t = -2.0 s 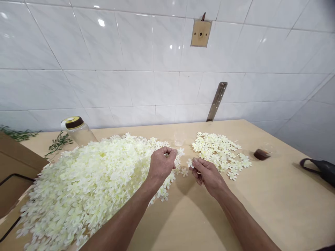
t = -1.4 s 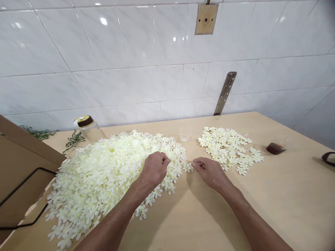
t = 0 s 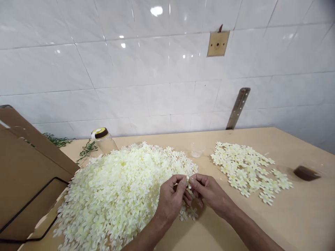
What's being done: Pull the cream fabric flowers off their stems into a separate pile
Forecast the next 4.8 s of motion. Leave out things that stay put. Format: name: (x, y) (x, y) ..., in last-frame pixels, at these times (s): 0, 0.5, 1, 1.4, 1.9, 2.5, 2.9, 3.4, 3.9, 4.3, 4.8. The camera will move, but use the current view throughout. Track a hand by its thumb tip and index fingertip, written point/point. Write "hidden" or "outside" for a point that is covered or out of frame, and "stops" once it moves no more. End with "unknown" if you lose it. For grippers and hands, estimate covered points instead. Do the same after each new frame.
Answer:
small cream fabric flower sprig: (188, 183) (187, 185) (207, 167) (209, 168) (202, 174) (195, 179) (197, 180) (201, 173) (194, 175) (182, 161) (182, 174)
left hand: (188, 180)/(190, 183) (187, 184)/(187, 184) (202, 211)/(209, 208) (216, 249)/(225, 245) (206, 236)/(213, 235) (197, 185)/(194, 182) (196, 180)/(193, 182) (188, 175)/(186, 179) (175, 167)/(175, 171) (173, 166)/(174, 171) (181, 171)/(180, 176)
right hand: (190, 180)/(194, 193) (189, 185)/(190, 192) (208, 170)/(207, 173) (211, 168)/(212, 170) (204, 172)/(207, 183) (200, 175)/(201, 188) (201, 175)/(199, 182) (205, 172)/(206, 176) (198, 171)/(199, 180) (184, 163)/(182, 164) (182, 170)/(186, 181)

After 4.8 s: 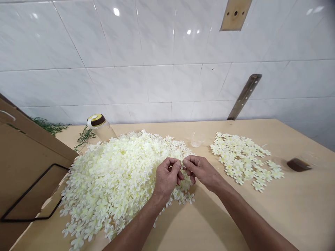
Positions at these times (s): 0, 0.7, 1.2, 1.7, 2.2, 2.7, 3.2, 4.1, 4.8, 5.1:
small cream fabric flower sprig: (182, 165) (183, 161) (185, 158) (177, 158) (183, 162) (184, 162) (184, 165) (181, 160) (183, 164) (183, 163)
left hand: (181, 161)/(180, 166) (183, 161)/(182, 164) (178, 159)/(177, 163) (176, 158)/(174, 156) (186, 164)/(184, 165) (185, 163)/(184, 166) (184, 163)/(182, 168) (180, 161)/(178, 160) (182, 162)/(183, 165) (183, 162)/(183, 165)
right hand: (183, 161)/(185, 171) (185, 157)/(186, 168) (188, 154)/(187, 161) (187, 157)/(188, 159) (186, 158)/(187, 162) (187, 157)/(190, 168) (188, 157)/(191, 167) (186, 159)/(182, 160) (186, 160)/(188, 172) (186, 158)/(190, 172)

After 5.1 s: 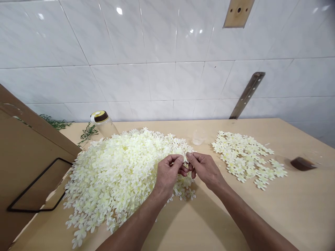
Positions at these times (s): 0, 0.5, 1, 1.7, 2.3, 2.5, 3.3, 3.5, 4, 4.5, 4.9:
small cream fabric flower sprig: (185, 159) (188, 154) (185, 156) (183, 159) (179, 154) (181, 158) (183, 159) (181, 159) (179, 159) (181, 159) (184, 164)
left hand: (185, 157)/(185, 160) (178, 155)/(177, 158) (181, 156)/(183, 159) (182, 157)/(182, 161) (176, 153)/(176, 154) (180, 156)/(179, 158) (182, 157)/(182, 162) (180, 157)/(181, 162) (181, 156)/(181, 163) (182, 155)/(183, 164) (184, 157)/(184, 162)
right hand: (188, 154)/(191, 168) (191, 150)/(191, 160) (190, 151)/(192, 164) (186, 157)/(189, 166) (185, 157)/(184, 157) (184, 157)/(182, 164) (186, 156)/(186, 164) (183, 160)/(184, 160) (182, 162)/(181, 159) (185, 160)/(184, 163) (186, 157)/(183, 160)

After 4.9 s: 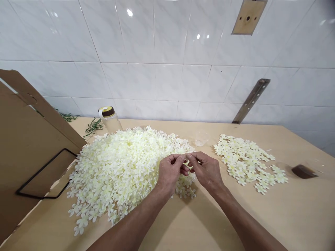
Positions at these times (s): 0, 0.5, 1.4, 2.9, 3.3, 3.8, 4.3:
right hand: (189, 156)/(186, 159) (187, 158)/(186, 163) (187, 157)/(185, 162) (188, 156)/(189, 164) (190, 158)/(193, 169) (186, 158)/(185, 163) (187, 160)/(192, 168)

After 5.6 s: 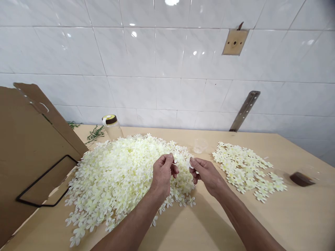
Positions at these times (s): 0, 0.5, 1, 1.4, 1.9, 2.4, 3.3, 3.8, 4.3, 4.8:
small cream fabric flower sprig: (187, 164) (184, 163) (185, 165) (186, 163) (181, 160) (185, 165) (183, 161) (185, 166) (185, 167) (181, 163)
left hand: (174, 153)/(173, 162) (182, 159)/(181, 165) (185, 161)/(184, 167) (182, 158)/(180, 165) (180, 156)/(178, 163) (184, 162)/(183, 166) (179, 157)/(178, 163) (184, 162)/(183, 168) (186, 163)/(183, 166) (180, 156)/(178, 162)
right hand: (191, 158)/(193, 172) (189, 161)/(183, 167) (187, 164)/(189, 172) (190, 159)/(192, 172) (188, 161)/(185, 163) (186, 165)/(187, 171) (189, 161)/(187, 168) (186, 166)/(189, 173) (187, 164)/(190, 174) (187, 162)/(184, 166)

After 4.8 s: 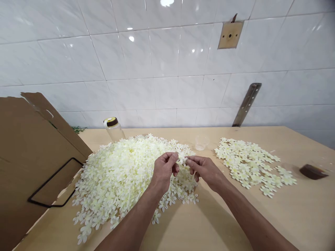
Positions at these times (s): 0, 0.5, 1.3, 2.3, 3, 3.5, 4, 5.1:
left hand: (179, 153)/(178, 159) (184, 158)/(183, 163) (183, 157)/(181, 161) (181, 156)/(180, 158) (185, 159)/(183, 162) (175, 152)/(172, 156) (179, 153)/(176, 157) (185, 160)/(184, 163)
right hand: (187, 159)/(185, 163) (187, 160)/(189, 168) (187, 160)/(191, 170) (187, 158)/(183, 160) (186, 162)/(190, 170) (191, 157)/(193, 166) (189, 156)/(189, 167) (185, 161)/(190, 172)

